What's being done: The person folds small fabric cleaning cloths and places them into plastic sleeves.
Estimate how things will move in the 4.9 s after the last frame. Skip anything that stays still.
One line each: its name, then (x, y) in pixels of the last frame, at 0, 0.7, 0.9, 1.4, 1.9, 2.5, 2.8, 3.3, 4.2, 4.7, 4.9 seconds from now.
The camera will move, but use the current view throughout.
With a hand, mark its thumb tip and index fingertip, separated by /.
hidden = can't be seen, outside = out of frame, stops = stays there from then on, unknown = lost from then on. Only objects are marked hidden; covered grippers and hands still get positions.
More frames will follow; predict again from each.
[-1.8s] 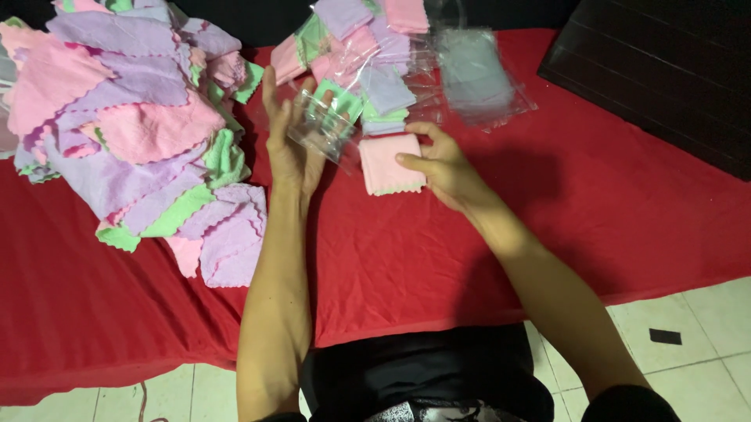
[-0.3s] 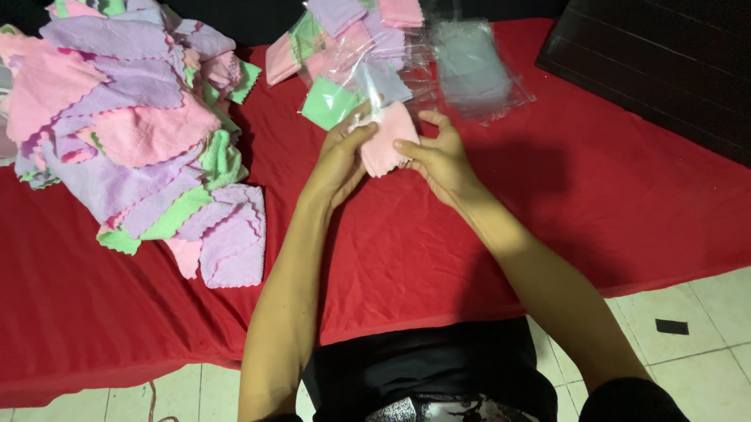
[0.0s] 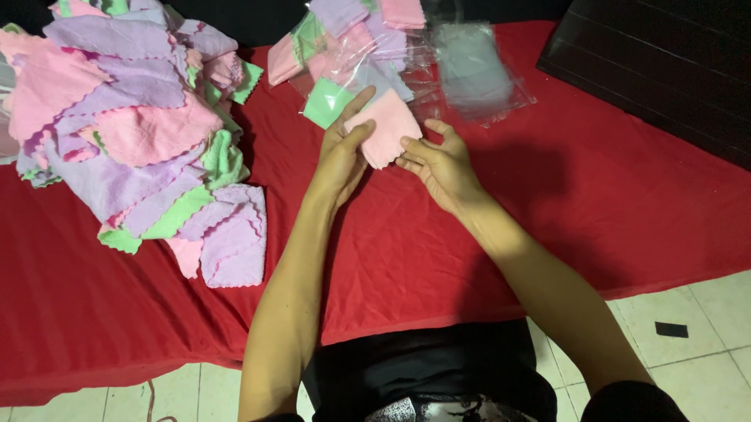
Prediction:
pink and green cloth: (384, 128) (377, 115) (398, 122) (353, 142) (356, 134) (361, 136) (365, 133) (353, 160) (387, 131) (396, 152) (396, 155)
clear plastic sleeve: (371, 103) (370, 104) (388, 106) (349, 140) (359, 138) (365, 140) (368, 138) (358, 165) (389, 126) (396, 146) (396, 149)
left hand: (374, 122)/(373, 91) (373, 123)/(380, 105) (399, 131)/(395, 110) (300, 117)/(344, 89) (324, 103)/(373, 90) (321, 114)/(371, 84) (329, 119)/(375, 92) (345, 119)/(356, 139) (379, 141)/(375, 124) (382, 131)/(384, 133) (381, 130)/(384, 123)
right hand: (401, 139)/(426, 119) (400, 129)/(400, 123) (403, 129)/(402, 115) (364, 179)/(358, 145) (361, 193)/(360, 134) (359, 199)/(352, 142) (360, 193)/(358, 136) (359, 212)/(341, 174) (394, 138)/(402, 114) (411, 124)/(400, 129) (407, 126)/(398, 123)

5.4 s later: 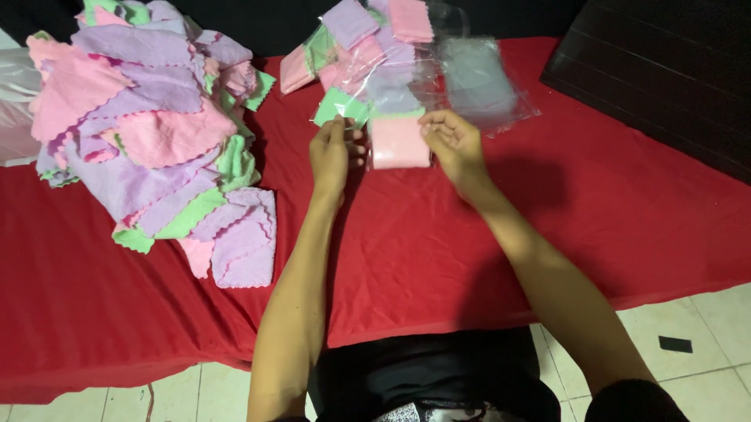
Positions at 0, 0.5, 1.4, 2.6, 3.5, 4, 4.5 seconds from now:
pink and green cloth: (399, 141) (360, 61) (359, 69) stops
clear plastic sleeve: (399, 137) (362, 59) (362, 66) stops
pink and lilac cloth: (76, 91) (76, 91) (76, 91) (384, 156) (457, 172) (481, 213) (483, 211)
left hand: (340, 119)/(356, 125) (344, 136)/(353, 136) (306, 129)/(289, 116) (400, 95)/(381, 89) (430, 178)/(434, 168) (367, 144)/(391, 156) (460, 270)/(451, 254)
right hand: (424, 130)/(421, 121) (378, 78)/(374, 56) (417, 167)/(407, 159) (462, 130)/(445, 115) (446, 140)/(453, 134) (506, 124)/(497, 134) (532, 116)/(530, 125)

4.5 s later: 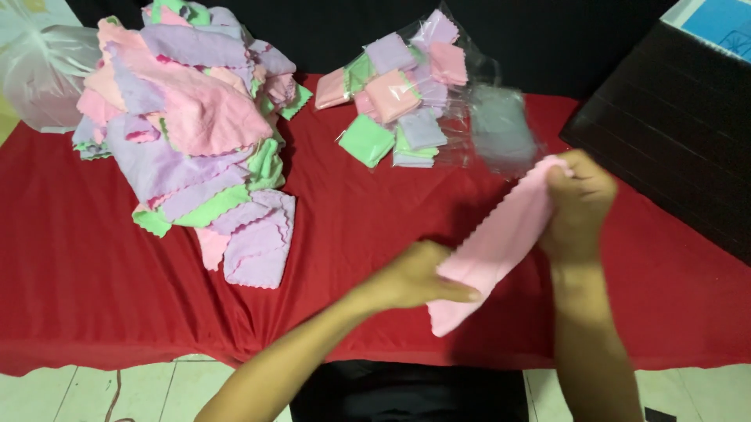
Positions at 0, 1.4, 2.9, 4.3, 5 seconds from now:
pink and lilac cloth: (498, 244) (415, 223) (416, 223) (438, 224) (442, 224)
left hand: (465, 299)/(457, 282) (356, 195)/(355, 183) (346, 188)/(362, 175) (418, 187)/(418, 191) (422, 204)/(420, 196)
right hand: (549, 164)/(546, 172) (477, 188)/(475, 181) (330, 245)/(329, 226) (441, 245)/(433, 236) (402, 284)/(394, 243)

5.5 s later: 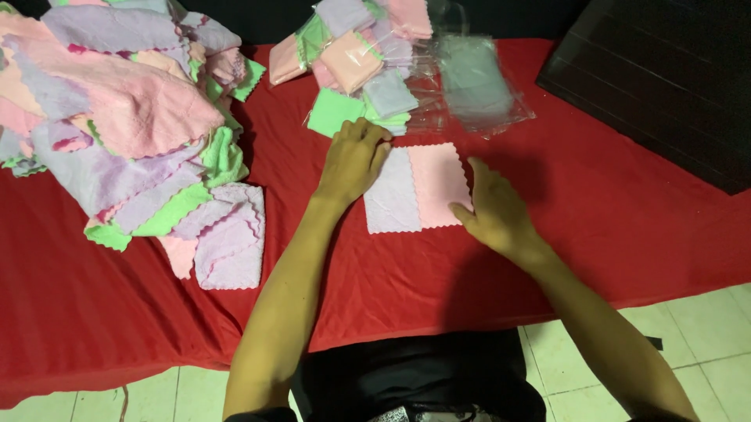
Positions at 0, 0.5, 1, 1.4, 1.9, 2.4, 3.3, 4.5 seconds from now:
pink and lilac cloth: (415, 188) (397, 186) (390, 187) (389, 185) (388, 184) (391, 186) (394, 188) (393, 176)
left hand: (387, 148)/(388, 142) (401, 128)/(391, 165) (369, 152)/(370, 149) (362, 150)/(365, 150) (359, 149)/(361, 150) (401, 163)/(406, 162) (391, 154)/(372, 143) (379, 168)/(377, 154)
right hand: (455, 211)/(469, 162) (419, 196)/(428, 147) (391, 216)/(381, 209) (380, 223)/(378, 223) (379, 229)/(377, 230) (378, 242)/(369, 217) (408, 174)/(411, 170) (412, 158)/(409, 147)

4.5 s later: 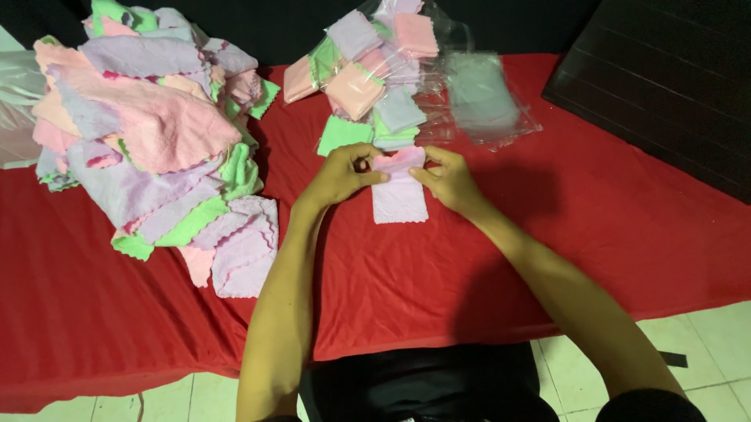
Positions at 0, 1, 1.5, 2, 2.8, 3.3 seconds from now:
pink and lilac cloth: (399, 188) (397, 200) (394, 201) (404, 201) (398, 205) (398, 205)
green cloth in plastic sleeve: (345, 136) (345, 136) (345, 136) (345, 136) (328, 119) (340, 138)
left hand: (385, 180)/(383, 167) (373, 207)/(385, 203) (399, 170)/(403, 163) (402, 191)/(394, 169) (350, 160)/(343, 141) (352, 166)/(350, 149)
right hand: (417, 171)/(414, 160) (427, 193)/(412, 196) (397, 192)/(393, 170) (419, 189)/(405, 168) (473, 145)/(483, 126) (468, 128)/(469, 107)

